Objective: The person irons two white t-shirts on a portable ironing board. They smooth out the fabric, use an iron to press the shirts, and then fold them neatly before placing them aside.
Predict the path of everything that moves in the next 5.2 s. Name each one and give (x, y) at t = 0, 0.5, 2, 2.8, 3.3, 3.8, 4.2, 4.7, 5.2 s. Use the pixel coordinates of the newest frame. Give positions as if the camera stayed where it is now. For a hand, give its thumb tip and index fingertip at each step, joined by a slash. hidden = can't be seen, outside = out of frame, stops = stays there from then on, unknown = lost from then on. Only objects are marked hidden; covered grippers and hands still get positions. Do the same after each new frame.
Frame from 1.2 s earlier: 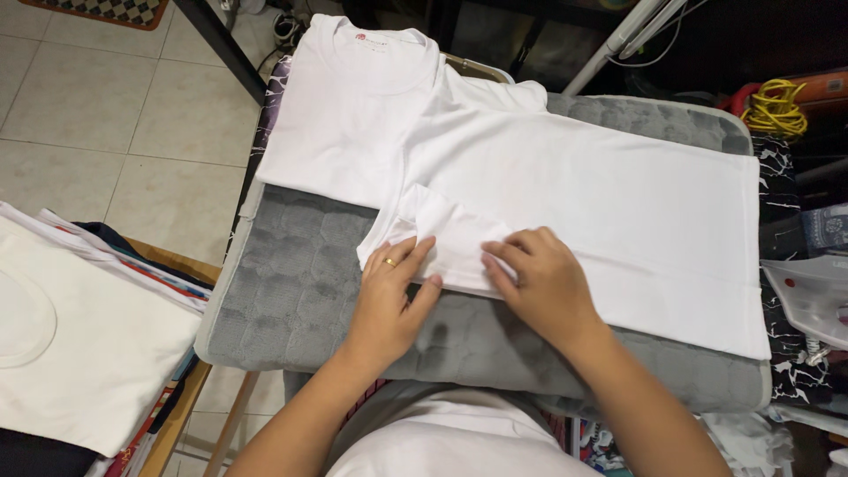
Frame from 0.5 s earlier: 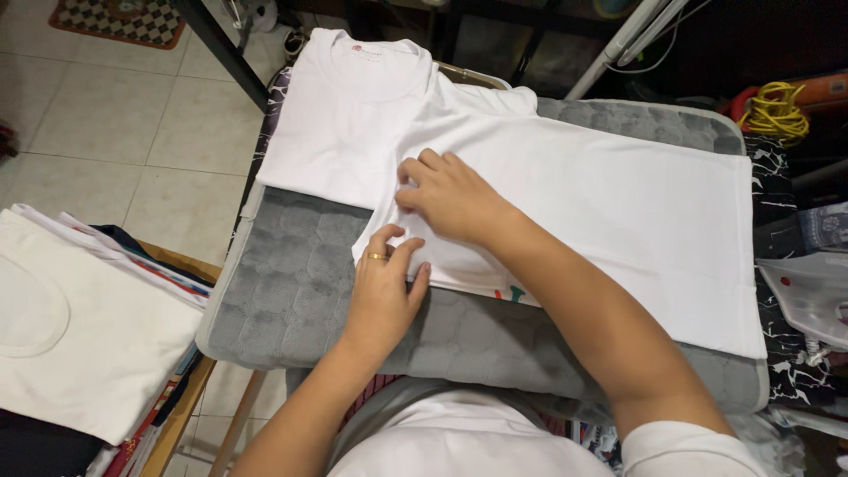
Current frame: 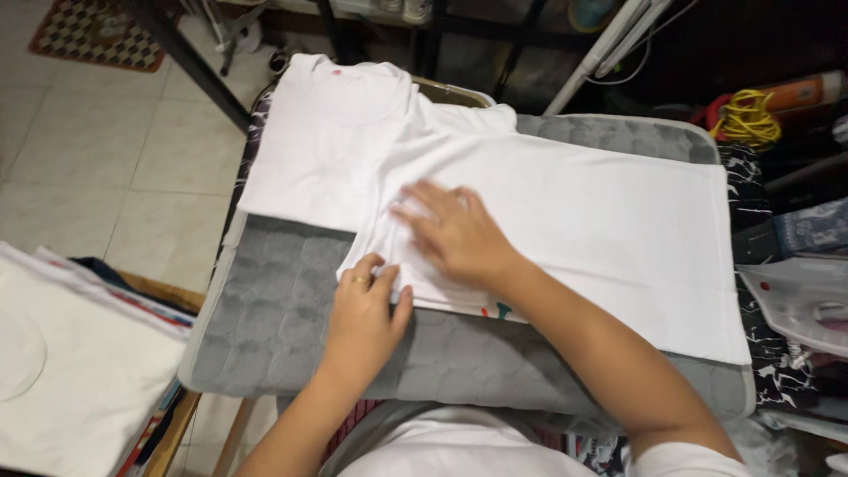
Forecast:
white t-shirt with red and teal print: (543, 232) (535, 218) (542, 248) (537, 262) (538, 266) (600, 305) (507, 271) (493, 282) (505, 275)
left hand: (407, 291)/(395, 268) (407, 165)/(398, 145) (424, 158)/(426, 140) (399, 254)/(390, 236) (459, 316)/(455, 251) (481, 346)/(490, 303) (495, 276)/(515, 259) (422, 270)/(421, 218) (421, 250)/(460, 271)
right hand: (418, 244)/(397, 213) (669, 168)/(666, 149) (740, 267)/(743, 265) (729, 286)/(743, 299) (715, 278)/(715, 276) outside/(824, 306) (568, 302)/(565, 252) (585, 295)/(603, 263) (588, 300)/(652, 241)

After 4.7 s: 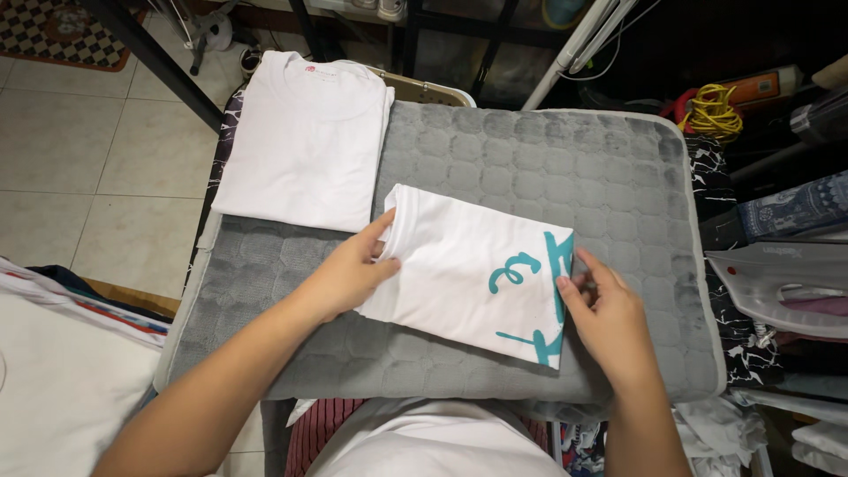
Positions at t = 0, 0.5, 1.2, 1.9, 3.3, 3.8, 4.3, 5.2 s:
white t-shirt with red and teal print: (470, 274) (481, 266) (520, 231) (512, 229) (513, 229) (395, 119) (304, 125) (308, 133)
left hand: (400, 264)/(398, 212) (397, 243)/(438, 264) (487, 150)/(509, 157) (455, 312)/(447, 281) (470, 248)/(468, 197) (324, 131)/(337, 56) (242, 151)/(236, 102) (249, 195)/(231, 203)
right hand: (559, 283)/(576, 252) (561, 287)/(619, 228) (515, 347)/(494, 326) (571, 315)/(578, 307) (562, 250)/(555, 217) (460, 141)/(458, 83) (353, 156)/(353, 110) (358, 217)/(357, 213)

